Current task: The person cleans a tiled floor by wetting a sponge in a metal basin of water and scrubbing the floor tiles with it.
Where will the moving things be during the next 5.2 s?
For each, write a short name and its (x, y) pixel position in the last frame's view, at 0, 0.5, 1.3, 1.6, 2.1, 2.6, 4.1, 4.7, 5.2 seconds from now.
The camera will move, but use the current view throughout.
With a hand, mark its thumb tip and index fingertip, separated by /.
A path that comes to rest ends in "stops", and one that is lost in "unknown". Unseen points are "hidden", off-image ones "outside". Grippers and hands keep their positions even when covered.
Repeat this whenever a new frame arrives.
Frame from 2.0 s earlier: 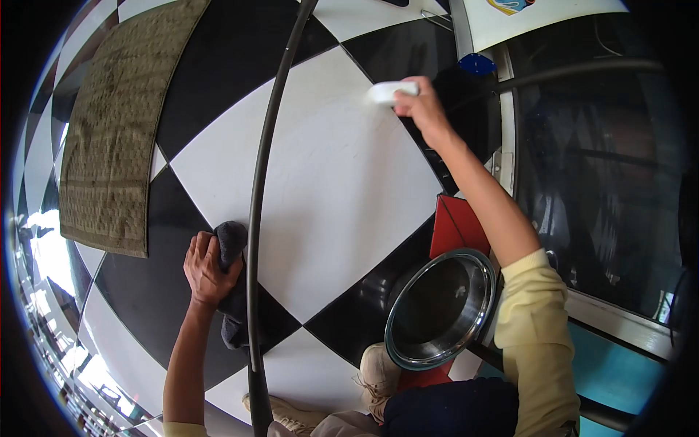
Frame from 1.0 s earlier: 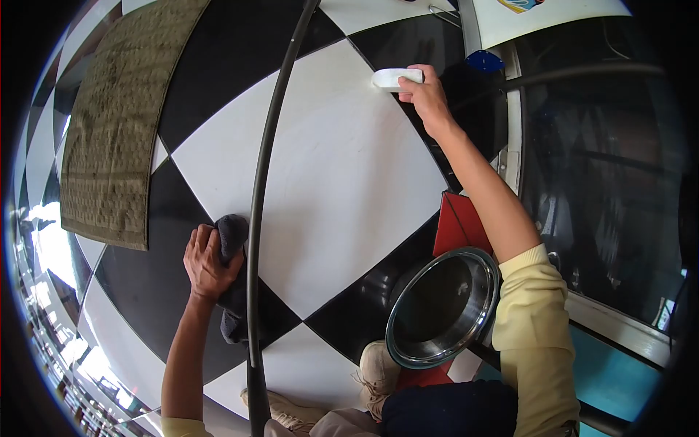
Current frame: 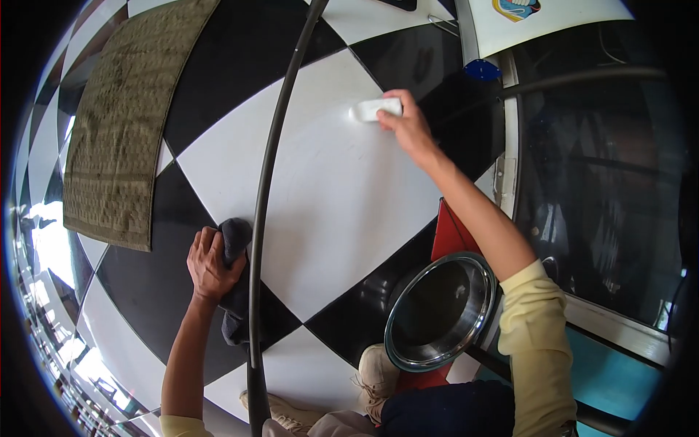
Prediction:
white scrub brush: (377, 109) (381, 99) (399, 86) (396, 85) (411, 82) (398, 80) (397, 79) (385, 91) (402, 81)
right hand: (383, 107)/(390, 95) (386, 96)/(394, 85) (393, 91)/(401, 85) (394, 86)/(403, 79) (404, 87)/(412, 79) (393, 86)/(402, 78) (392, 85)/(401, 76) (384, 94)/(392, 84) (396, 88)/(403, 78)

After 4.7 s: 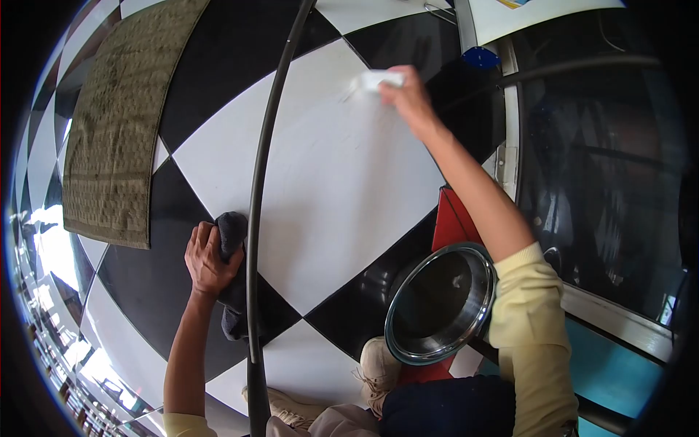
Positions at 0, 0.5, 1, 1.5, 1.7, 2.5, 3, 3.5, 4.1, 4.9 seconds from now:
white scrub brush: (381, 80) (398, 69) (394, 79) (363, 113) (386, 83) (355, 86) (304, 137) (301, 149) (306, 138) (295, 144)
right hand: (380, 83)/(388, 72) (392, 77)/(399, 66) (390, 84)/(394, 75) (369, 108)/(374, 94) (379, 92)/(387, 79) (345, 98)/(352, 85) (309, 140)/(317, 123) (313, 138)/(318, 120) (316, 131)/(318, 116) (300, 142)/(306, 124)

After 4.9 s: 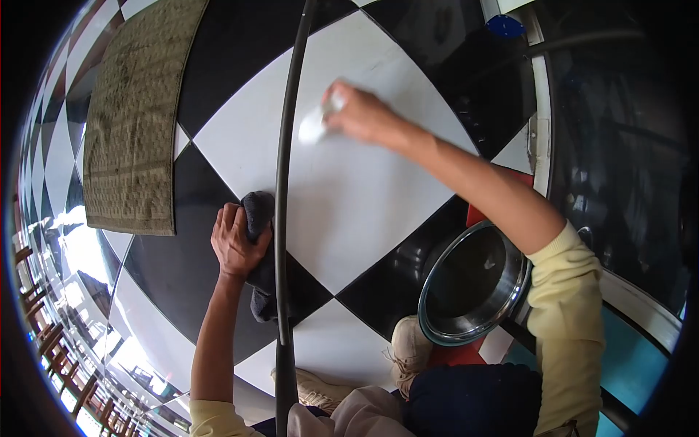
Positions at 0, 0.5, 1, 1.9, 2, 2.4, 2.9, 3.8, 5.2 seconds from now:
white scrub brush: (320, 118) (325, 94) (324, 96) (342, 86) (331, 109) (353, 109) (412, 61) (387, 53) (388, 60)
right hand: (325, 116)/(330, 97) (328, 103)/(334, 84) (326, 107)/(330, 89) (337, 100)/(344, 84) (337, 110)/(342, 91) (360, 104)/(363, 92) (407, 62)/(415, 55) (396, 47)/(403, 40) (392, 56)/(396, 49)

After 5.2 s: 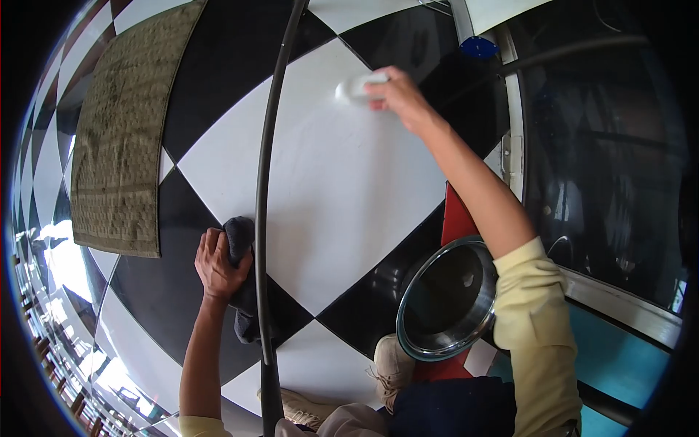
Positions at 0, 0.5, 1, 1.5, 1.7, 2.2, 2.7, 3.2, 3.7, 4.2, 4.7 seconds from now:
white scrub brush: (363, 87) (367, 94) (326, 118) (282, 157) (275, 177) (268, 203) (282, 214) (301, 210) (311, 263) (345, 140) (369, 94)
left hand: (240, 254)/(227, 236) (243, 249)/(229, 239) (243, 248)/(229, 237) (227, 241)/(203, 226) (226, 241)/(201, 225) (227, 240)/(203, 224) (228, 240)/(207, 226) (229, 240)/(212, 230) stops
right hand: (366, 84)/(371, 76) (375, 83)/(379, 78) (331, 124)/(333, 113) (281, 170)/(286, 153) (278, 186)/(280, 170) (269, 200)/(271, 179) (291, 223)/(286, 205) (305, 223)/(300, 205) (314, 255)/(308, 238) (342, 154)/(343, 140) (369, 96)/(381, 94)

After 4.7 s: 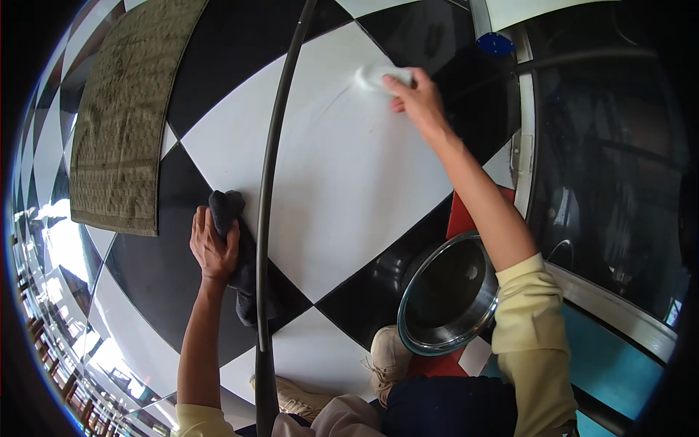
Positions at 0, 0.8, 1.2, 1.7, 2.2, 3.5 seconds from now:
white scrub brush: (384, 79) (410, 66) (385, 71) (377, 65) (376, 62) (385, 63)
right hand: (384, 80)/(396, 80) (403, 76)/(417, 52) (395, 74)/(397, 44) (385, 72)/(386, 42) (377, 75)/(378, 44) (382, 80)/(383, 48)

